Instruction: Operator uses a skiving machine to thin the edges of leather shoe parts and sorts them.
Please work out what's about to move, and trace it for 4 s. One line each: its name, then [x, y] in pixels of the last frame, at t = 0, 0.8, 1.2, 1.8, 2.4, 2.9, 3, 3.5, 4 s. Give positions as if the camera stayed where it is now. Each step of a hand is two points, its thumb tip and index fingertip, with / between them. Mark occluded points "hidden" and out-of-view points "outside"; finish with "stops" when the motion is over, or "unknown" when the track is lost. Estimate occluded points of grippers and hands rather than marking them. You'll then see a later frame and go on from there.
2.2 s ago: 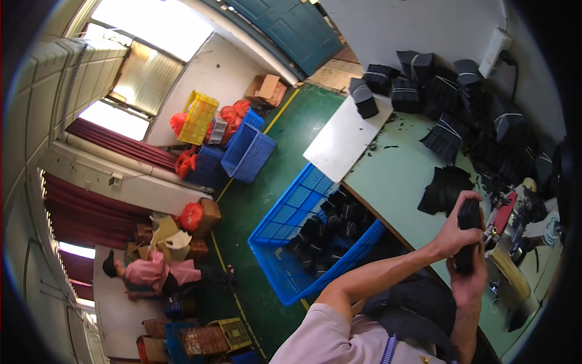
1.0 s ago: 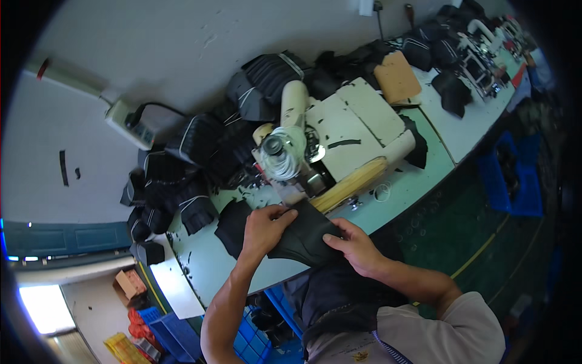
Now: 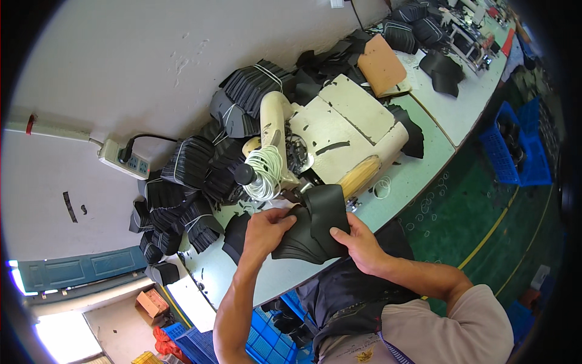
stack of black leather shoe parts: [313, 225] [317, 219] [319, 218] [321, 215] [325, 214] [325, 207] [330, 211] [313, 232] [298, 251]
left hand: [293, 215]/[288, 214] [296, 212]/[289, 208] [293, 213]/[290, 210] [294, 213]/[289, 209] [290, 215]/[285, 211] [286, 221]/[283, 216] [306, 241]/[297, 222] [296, 269]/[280, 244] [284, 242]/[278, 231]
right hand: [332, 229]/[328, 216] [337, 225]/[333, 208] [338, 225]/[335, 207] [341, 224]/[338, 206] [344, 223]/[344, 202] [334, 228]/[337, 207] [336, 233]/[337, 209] [330, 311]/[322, 298] [305, 260]/[301, 251]

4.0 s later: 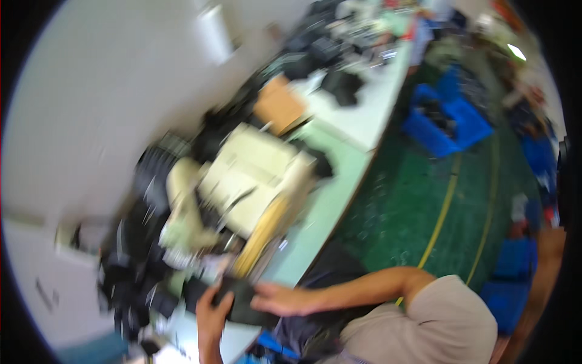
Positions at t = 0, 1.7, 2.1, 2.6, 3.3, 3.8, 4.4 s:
stack of black leather shoe parts: [244, 301] [248, 275] [247, 275] [251, 279] [253, 275] stops
left hand: [229, 297]/[222, 289] [225, 271]/[222, 268] [224, 273]/[223, 270] [224, 270]/[222, 267] [224, 279]/[221, 270] [224, 274]/[224, 270] [226, 267]/[221, 266]
right hand: [252, 307]/[248, 300] [256, 281]/[249, 272] [259, 279]/[255, 263] [259, 284]/[253, 264] [261, 283]/[253, 266] stops

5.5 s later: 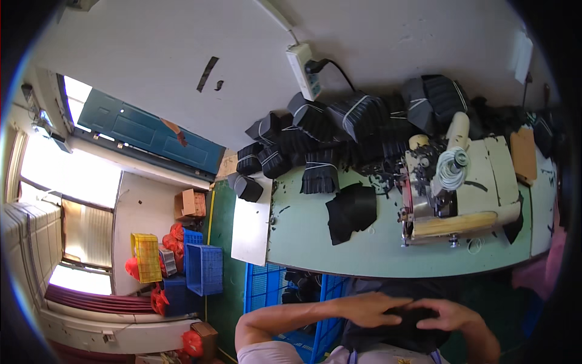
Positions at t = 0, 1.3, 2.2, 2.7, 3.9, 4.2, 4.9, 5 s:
stack of black leather shoe parts: [411, 320] [405, 234] [404, 232] [405, 230] [418, 229] [445, 230] [450, 232] [436, 231]
left hand: [401, 321]/[415, 299] [410, 222]/[410, 220] [417, 222]/[413, 217] [417, 214]/[419, 204] [419, 217]/[418, 208] [405, 230]/[405, 220] [410, 218]/[409, 213] [412, 214]/[410, 209]
right hand: [415, 330]/[410, 313] [458, 228]/[457, 203] [461, 224]/[454, 211] [469, 230]/[457, 217] [468, 229]/[456, 213] [470, 231]/[459, 217] [474, 231]/[461, 218] [469, 226]/[455, 212]

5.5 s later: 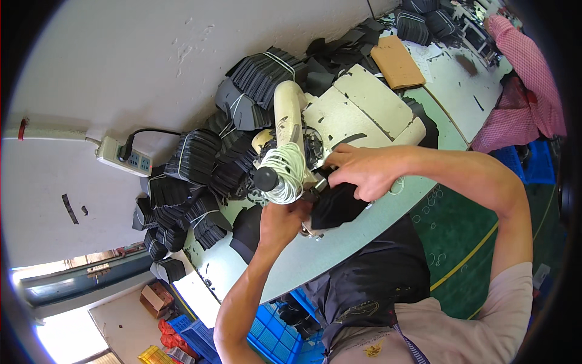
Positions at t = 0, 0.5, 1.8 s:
stack of black leather shoe parts: [336, 206] [368, 144] [367, 124]
stack of black leather shoe parts: [246, 232] [246, 232] [241, 245]
left hand: [307, 205]/[300, 210] [297, 253]/[299, 256] [267, 229]/[243, 244]
right hand: [362, 189]/[335, 185] [389, 160]/[389, 135] [285, 240]/[276, 227]

